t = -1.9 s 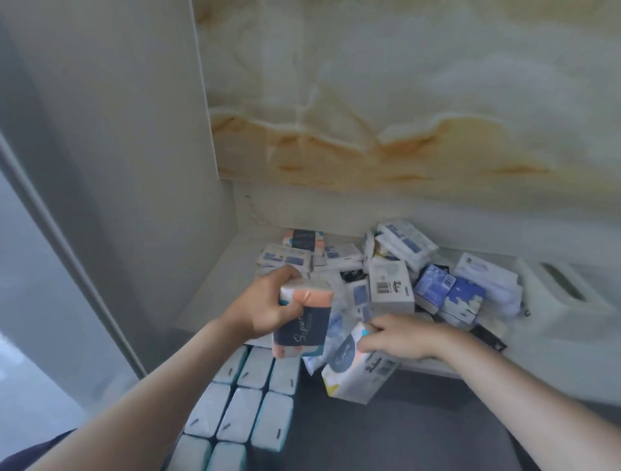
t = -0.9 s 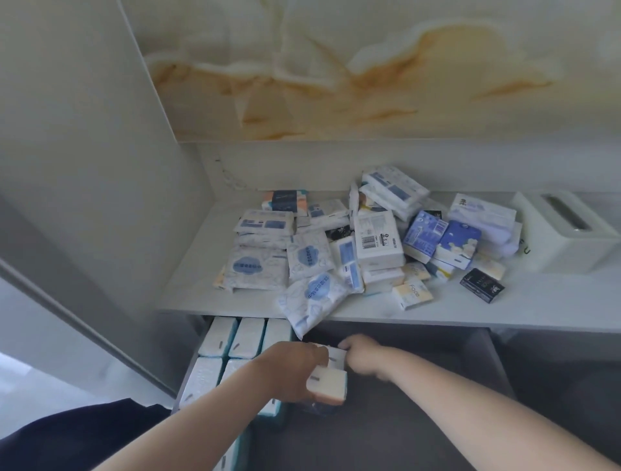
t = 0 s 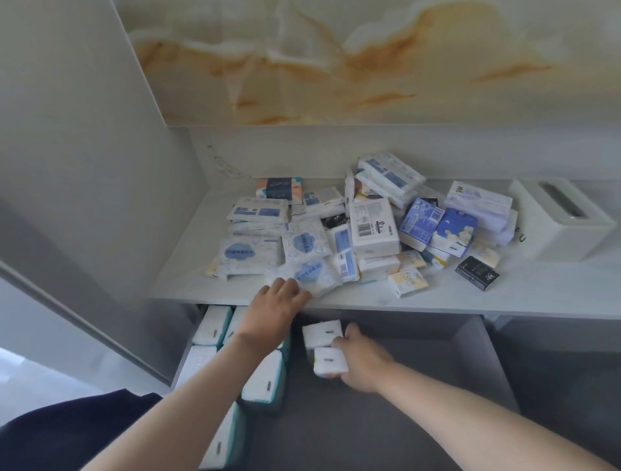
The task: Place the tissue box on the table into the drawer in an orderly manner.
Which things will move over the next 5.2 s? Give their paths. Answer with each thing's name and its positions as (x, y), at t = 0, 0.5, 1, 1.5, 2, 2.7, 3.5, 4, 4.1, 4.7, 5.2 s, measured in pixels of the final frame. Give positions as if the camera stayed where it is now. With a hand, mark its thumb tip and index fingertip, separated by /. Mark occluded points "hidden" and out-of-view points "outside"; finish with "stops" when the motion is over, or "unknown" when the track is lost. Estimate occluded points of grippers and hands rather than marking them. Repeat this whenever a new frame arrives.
navy and peach tissue pack: (330, 363) (315, 356) (308, 352) stops
navy and peach tissue pack: (322, 335) (322, 327) (311, 326) stops
navy and peach tissue pack: (373, 226) (373, 226) (373, 226) (371, 222) (357, 225) (323, 210) (285, 288) (274, 367) (274, 366) (268, 354) (284, 356)
navy and peach tissue pack: (378, 265) (378, 265) (378, 265) (378, 265) (378, 265) (366, 241) (336, 357) (308, 379) (305, 378) (301, 390) (293, 396)
white wipes pack with blue cloud label: (309, 277) (289, 285) stops
left hand: (270, 326)/(301, 302) (302, 356)/(314, 323) (293, 348)/(310, 321) (334, 267)/(345, 252) (362, 241)/(349, 201) (329, 218)/(313, 206) (282, 263)/(264, 244) (289, 349)/(284, 316) (289, 342)/(285, 311) (284, 323)/(284, 307) (303, 331)/(294, 302)
right hand: (342, 371)/(336, 348) (324, 368)/(327, 344) (318, 363)/(312, 328) (387, 249)/(378, 238) (377, 243)/(361, 208) (351, 267)/(372, 237) (334, 323)/(349, 333) (304, 385)/(311, 371) (310, 379)/(312, 361) (334, 392)/(300, 357) (319, 373)/(308, 330)

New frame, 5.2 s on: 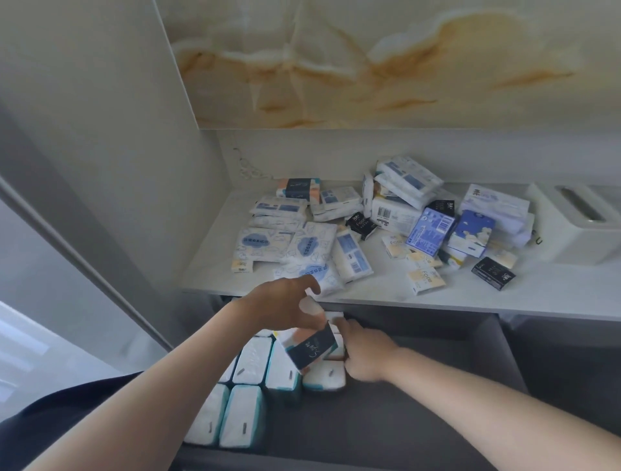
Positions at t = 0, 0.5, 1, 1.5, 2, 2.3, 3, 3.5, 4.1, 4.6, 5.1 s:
navy and peach tissue pack: (310, 343) (349, 377) (336, 408) (323, 396) (322, 403) stops
navy and peach tissue pack: (324, 375) (324, 375) (329, 375) (328, 366) (335, 369) stops
navy and peach tissue pack: (395, 216) (395, 216) (395, 216) (395, 216) (395, 216) (395, 216) (395, 216) (395, 216) (406, 205) (400, 190) (400, 169)
teal and white tissue pack: hidden hidden hidden hidden hidden hidden hidden (444, 185) (425, 188) (423, 183) (424, 148)
stack of white and blue wipes packs: (408, 181) (408, 181) (408, 181) (408, 181) (408, 181) (408, 181) (410, 175) (351, 199) (324, 205) stops
left hand: (327, 321)/(318, 294) (346, 369)/(348, 336) (306, 387)/(327, 365) (306, 384)/(324, 352) (329, 377)/(336, 357) (391, 293)/(395, 290) (393, 191)/(408, 162) (339, 210)/(359, 184) (392, 215)/(405, 189) (386, 200)/(385, 179) (370, 193)/(371, 169)
right hand: (339, 363)/(329, 323) (359, 380)/(349, 356) (352, 427)/(346, 397) (328, 411)/(339, 364) (349, 368)/(346, 344) (413, 261)/(399, 260) (411, 201)/(413, 173) (392, 207)/(394, 186) (429, 197)/(432, 186) (421, 203)/(433, 175) (416, 181)/(443, 132)

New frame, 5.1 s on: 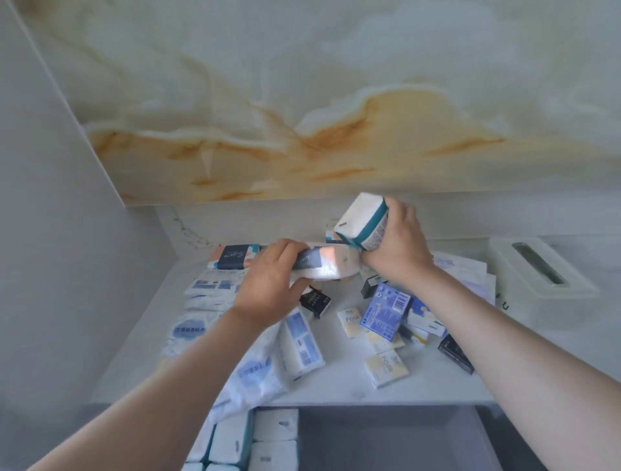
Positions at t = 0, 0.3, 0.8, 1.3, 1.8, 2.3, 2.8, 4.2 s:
navy and peach tissue pack: (325, 262) (239, 380) outside outside outside outside outside outside
teal and white tissue pack: (362, 223) (324, 314) outside outside outside outside outside outside
left hand: (308, 275)/(306, 249) (251, 369)/(243, 335) outside (238, 423)/(253, 429) outside outside outside outside
right hand: (360, 255)/(383, 202) (315, 321)/(333, 254) outside/(320, 396) outside/(282, 401) outside/(216, 458) outside outside outside/(258, 470)

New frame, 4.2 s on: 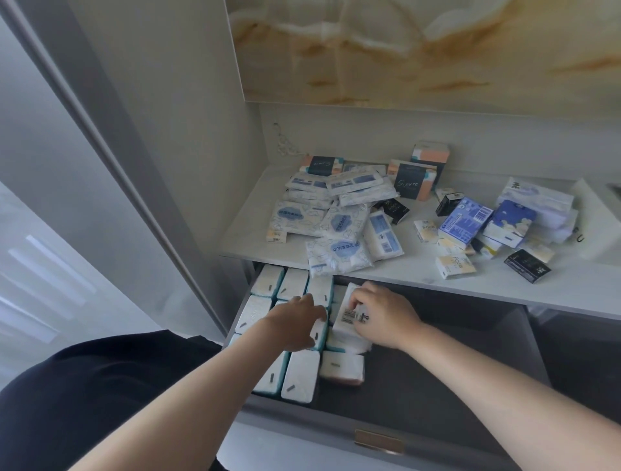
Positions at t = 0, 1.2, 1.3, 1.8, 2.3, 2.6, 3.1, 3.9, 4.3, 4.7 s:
navy and peach tissue pack: (343, 367) (350, 369) (350, 368) (349, 354) stops
navy and peach tissue pack: (351, 320) (400, 390) (390, 390) (362, 389) (335, 388) (325, 390) stops
left hand: (314, 340)/(325, 312) (345, 373)/(350, 361) (335, 374)/(343, 369) (333, 357)/(344, 336) (330, 349)/(345, 341) (328, 373)/(345, 345) (327, 353)/(342, 333) (353, 246)/(359, 242) (410, 193)/(418, 175) (400, 179)/(408, 153)
right hand: (355, 320)/(351, 307) (397, 390)/(404, 376) (392, 393)/(402, 379) (344, 387)/(357, 386) (330, 394)/(339, 389) (321, 389)/(334, 391) (351, 373)/(356, 327) (383, 243)/(377, 244) (434, 196)/(433, 173) (434, 184)/(438, 142)

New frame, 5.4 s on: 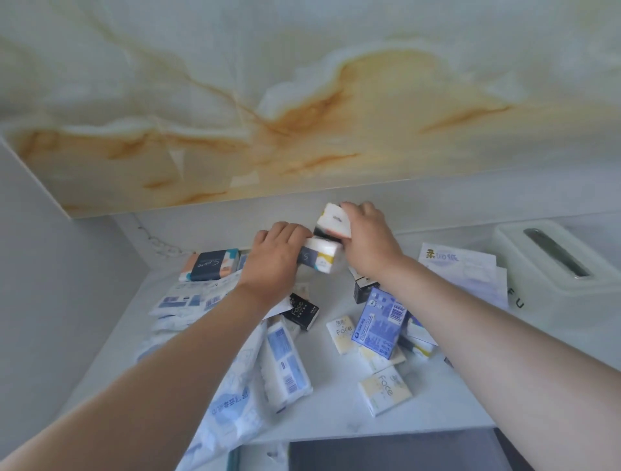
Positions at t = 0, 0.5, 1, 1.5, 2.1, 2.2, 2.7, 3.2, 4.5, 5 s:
navy and peach tissue pack: (316, 254) (238, 361) outside outside outside outside outside outside (305, 467) (308, 462)
navy and peach tissue pack: (334, 223) (287, 307) outside outside outside outside outside outside stops
left hand: (290, 259)/(306, 238) (210, 397)/(199, 356) outside outside outside outside outside outside outside/(272, 464) (217, 410)/(225, 392)
right hand: (348, 238)/(342, 204) (293, 324)/(300, 282) outside outside outside outside outside outside outside (264, 402)/(265, 406)

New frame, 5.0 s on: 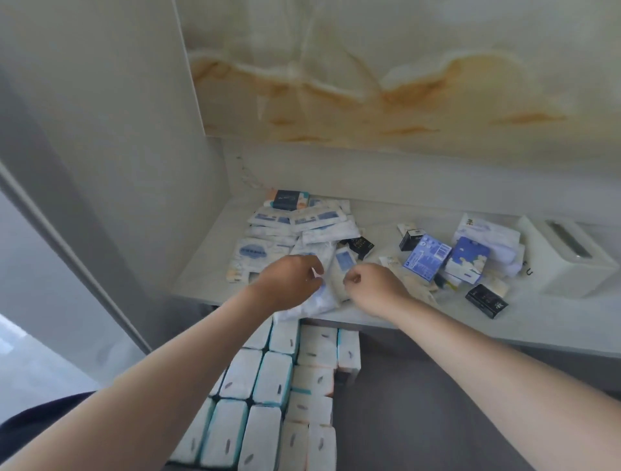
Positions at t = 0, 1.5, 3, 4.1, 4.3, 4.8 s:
navy and peach tissue pack: (287, 199) (260, 184) (363, 392) (348, 391) stops
blue pack with white print: (427, 256) (427, 256) (427, 256) (427, 256) (441, 256) (383, 247)
dark blue floral pack: (466, 260) (466, 260) (466, 260) (466, 260) (465, 257) (409, 248)
left hand: (320, 276)/(321, 270) (255, 174)/(237, 171) (346, 394)/(351, 360) (420, 301)/(429, 293) (444, 268)/(453, 244) (406, 274)/(430, 236)
right hand: (350, 279)/(346, 285) (288, 199)/(274, 183) (362, 389)/(381, 366) (459, 268)/(455, 259) (478, 276)/(486, 245) (436, 271)/(418, 254)

